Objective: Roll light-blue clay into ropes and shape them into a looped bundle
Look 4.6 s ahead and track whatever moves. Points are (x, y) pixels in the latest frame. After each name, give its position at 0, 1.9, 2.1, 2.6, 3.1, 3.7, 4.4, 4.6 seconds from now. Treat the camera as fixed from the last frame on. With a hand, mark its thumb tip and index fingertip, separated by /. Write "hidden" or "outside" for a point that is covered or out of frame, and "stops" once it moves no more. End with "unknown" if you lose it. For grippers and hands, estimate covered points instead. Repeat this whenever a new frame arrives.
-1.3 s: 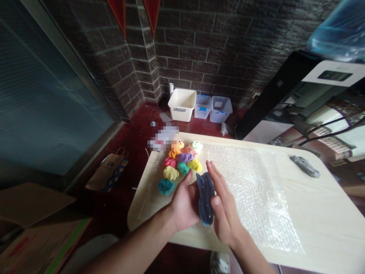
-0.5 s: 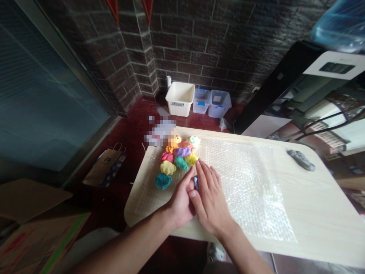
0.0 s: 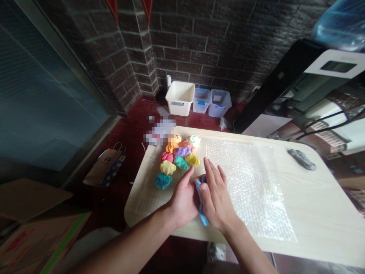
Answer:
light-blue clay rope bundle: (201, 201) hidden (200, 199) (197, 185) (201, 199) (200, 181) stops
left hand: (196, 167)/(218, 169) (196, 172)/(218, 169) (190, 165)/(213, 170) (191, 167)/(213, 165) (197, 174)/(211, 168) (198, 179)/(207, 170) (194, 175)/(210, 170) (195, 175)/(208, 168)
right hand: (203, 184)/(204, 161) (185, 201)/(186, 168) (201, 187)/(204, 161) (194, 186)/(192, 166) (201, 183)/(203, 162) (201, 182)/(201, 162) (192, 188)/(204, 164) (193, 188)/(202, 163)

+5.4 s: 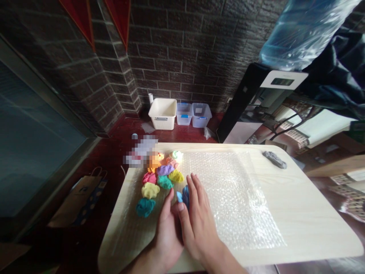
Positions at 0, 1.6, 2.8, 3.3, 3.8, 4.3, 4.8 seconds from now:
light-blue clay rope bundle: (183, 198) (179, 198) (179, 196) (177, 196) (175, 196) (177, 202) (177, 201)
left hand: (175, 190)/(187, 181) (172, 191)/(180, 180) unknown
right hand: (180, 205)/(189, 178) (176, 210)/(187, 181) (178, 208)/(185, 181) (176, 208)/(183, 181) (174, 210)/(180, 181) (184, 207)/(188, 178) (193, 198)/(193, 176)

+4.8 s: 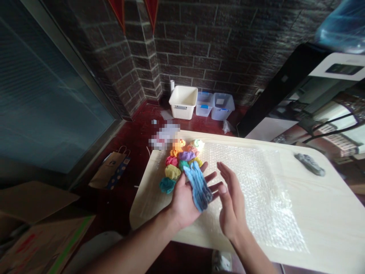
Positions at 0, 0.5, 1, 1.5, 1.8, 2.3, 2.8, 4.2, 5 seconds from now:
light-blue clay rope bundle: (198, 186) (203, 189) (225, 174) (225, 176) (252, 179) (320, 193) (303, 175) (296, 162) (293, 162)
left hand: (190, 166)/(208, 164) (199, 167)/(216, 167) (195, 169)/(207, 172) (220, 183)/(214, 179) (215, 181)/(211, 179) (225, 193)/(218, 191) (224, 199)/(220, 201) (223, 198)/(219, 203) (218, 200)/(220, 202)
right hand: (218, 185)/(217, 166) (200, 195)/(204, 184) (223, 174)/(220, 176) (230, 174)/(227, 180) (262, 181)/(257, 184) (330, 188)/(319, 184) (320, 170)/(316, 167) (295, 168)/(302, 162) (275, 192)/(275, 182)

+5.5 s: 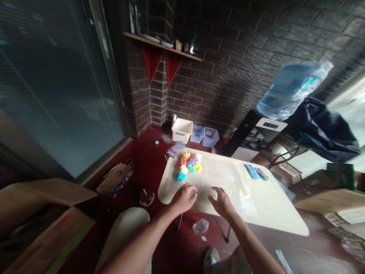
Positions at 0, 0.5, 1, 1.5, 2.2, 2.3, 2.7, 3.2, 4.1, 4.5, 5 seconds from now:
teal clay lump: (181, 177) (181, 177) (181, 177) (181, 177) (182, 178) (181, 179) (190, 180) (196, 175) (194, 176) stops
left hand: (195, 193)/(198, 192) (178, 183)/(181, 183) (173, 182)/(174, 182) (179, 178)/(177, 176) (183, 180)/(182, 169) (182, 180)/(182, 172) (192, 184)/(194, 178) (195, 176)/(194, 173) (194, 179)/(194, 172) (195, 178)/(193, 175) (195, 178)/(193, 176)
right hand: (210, 194)/(210, 188) (199, 193)/(201, 187) (199, 185)/(200, 180) (201, 184)/(201, 182) (199, 179)/(196, 182) (199, 179)/(197, 182) (195, 173)/(190, 179) (195, 175)/(193, 173) (195, 178)/(193, 173) (193, 182)/(193, 176) (195, 178)/(194, 173)

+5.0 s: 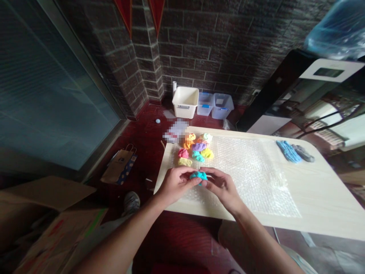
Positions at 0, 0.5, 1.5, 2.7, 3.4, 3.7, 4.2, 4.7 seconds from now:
teal clay lump: (198, 176) (197, 185) (203, 185) (206, 187) stops
left hand: (203, 181)/(200, 174) (205, 192)/(201, 185) (205, 191)/(205, 180) (204, 192)/(208, 185) (204, 189)/(206, 182) (203, 187)/(204, 182) (204, 185)/(204, 180) (203, 183)/(203, 179)
right hand: (203, 182)/(201, 172) (201, 184)/(200, 184) (215, 173)/(211, 172) (208, 196)/(208, 186) (210, 193)/(210, 185) (211, 192)/(210, 185) stops

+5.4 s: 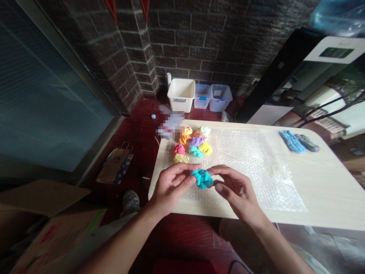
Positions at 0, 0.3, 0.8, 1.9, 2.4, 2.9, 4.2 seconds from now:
teal clay lump: (202, 179) (203, 179) (203, 176) (205, 176) (203, 174) (198, 169) (194, 168)
left hand: (198, 179)/(198, 169) (199, 180)/(199, 172) (199, 181)/(202, 175) (200, 182)/(203, 176) (199, 179)/(200, 173) (196, 170)/(191, 164) (189, 169)/(184, 163)
right hand: (215, 185)/(212, 174) (209, 187)/(209, 179) (213, 184)/(211, 185) (219, 178)/(217, 182) (223, 178)/(222, 182) (224, 180)/(224, 184) (174, 261)/(180, 257)

